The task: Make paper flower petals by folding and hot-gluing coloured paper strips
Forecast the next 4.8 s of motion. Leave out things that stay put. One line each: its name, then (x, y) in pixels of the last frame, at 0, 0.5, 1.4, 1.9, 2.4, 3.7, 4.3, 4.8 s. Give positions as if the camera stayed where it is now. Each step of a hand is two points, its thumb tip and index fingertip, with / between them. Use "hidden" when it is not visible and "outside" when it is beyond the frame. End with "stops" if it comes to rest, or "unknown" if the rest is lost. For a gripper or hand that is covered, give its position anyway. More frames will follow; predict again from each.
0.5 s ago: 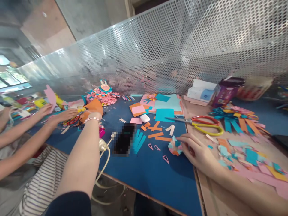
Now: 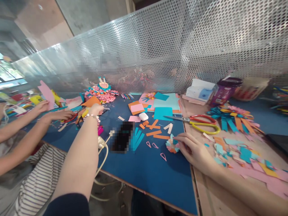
yellow hot glue gun: (97, 103) (105, 99) (167, 102) (176, 119) (176, 130) (183, 150) stops
right hand: (180, 143)/(174, 140) (182, 141)/(175, 137) (159, 108)/(155, 103) (166, 129)/(165, 134) (164, 145)/(163, 145) (165, 160)/(164, 166) (168, 159)/(167, 149) (168, 158)/(167, 153)

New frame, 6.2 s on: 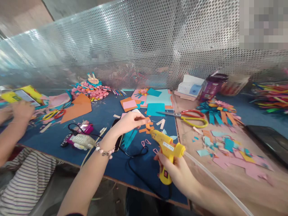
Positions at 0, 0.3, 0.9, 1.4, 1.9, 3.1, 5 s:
yellow hot glue gun: (167, 150) (167, 150) (167, 150) (167, 149) (167, 149) (166, 147) (94, 112)
orange paper strip: (148, 124) (148, 124) (147, 124) (147, 124) (147, 123) (148, 125) (127, 106)
left hand: (150, 121)/(146, 125) (150, 121)/(147, 125) (149, 121)/(145, 125) (149, 121)/(147, 124) (149, 121)/(147, 124) (148, 120)/(147, 123) (124, 104)/(121, 114)
right hand: (158, 150)/(156, 158) (159, 151)/(157, 158) (158, 150)/(157, 158) (158, 151)/(157, 158) (158, 150)/(157, 158) (159, 149)/(159, 156) (121, 98)/(121, 95)

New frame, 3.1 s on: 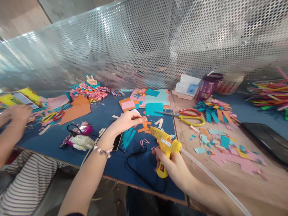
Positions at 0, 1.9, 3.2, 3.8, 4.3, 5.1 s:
yellow hot glue gun: (164, 146) (93, 113) stops
orange paper strip: (145, 125) (125, 106) (168, 141) (166, 140) (166, 139) (169, 143)
left hand: (146, 120)/(145, 123) (122, 105)/(119, 114) (172, 147)/(171, 144) (170, 146)/(169, 142) (169, 145)/(168, 141) (174, 149)/(171, 144)
right hand: (157, 147)/(156, 154) (119, 99)/(119, 95) (186, 137)/(180, 143) (184, 139)/(179, 146) (182, 140)/(177, 145) (173, 152)/(175, 149)

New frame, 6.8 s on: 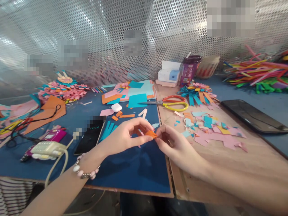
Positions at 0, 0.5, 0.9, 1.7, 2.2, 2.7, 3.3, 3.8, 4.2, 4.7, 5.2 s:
left hand: (151, 138)/(152, 131) (150, 137)/(148, 129) (151, 136)/(146, 130) (151, 136)/(147, 134) (150, 136)/(147, 135) (150, 137)/(148, 136) (151, 138)/(152, 129) (152, 137)/(153, 132) stops

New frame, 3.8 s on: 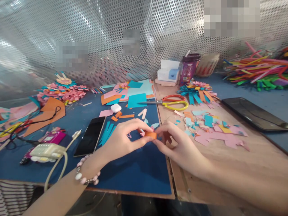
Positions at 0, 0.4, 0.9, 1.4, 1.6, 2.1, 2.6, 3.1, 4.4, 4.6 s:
right hand: (156, 140)/(155, 136) (156, 140)/(154, 137) (156, 140)/(154, 137) (156, 140)/(154, 136) (156, 141)/(155, 137) (156, 141)/(154, 137) (156, 139)/(154, 134) (160, 133)/(156, 136) (157, 136)/(155, 136) (156, 137)/(155, 136)

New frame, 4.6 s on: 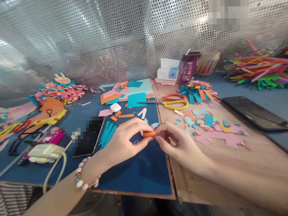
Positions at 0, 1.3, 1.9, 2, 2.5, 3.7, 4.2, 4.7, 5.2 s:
orange paper strip: (149, 134) (149, 139) (149, 140) (148, 141) (148, 140) (149, 139) stops
left hand: (149, 137)/(153, 132) (150, 140)/(155, 138) (148, 140)/(154, 139) (148, 140)/(154, 140) (147, 140)/(154, 138) stops
right hand: (157, 137)/(155, 136) (154, 138)/(155, 137) (154, 140)/(155, 139) (155, 141)/(155, 139) (154, 141)/(154, 137) (156, 139)/(155, 139) (158, 142)/(156, 139) (159, 139)/(159, 141) (159, 140)/(159, 142)

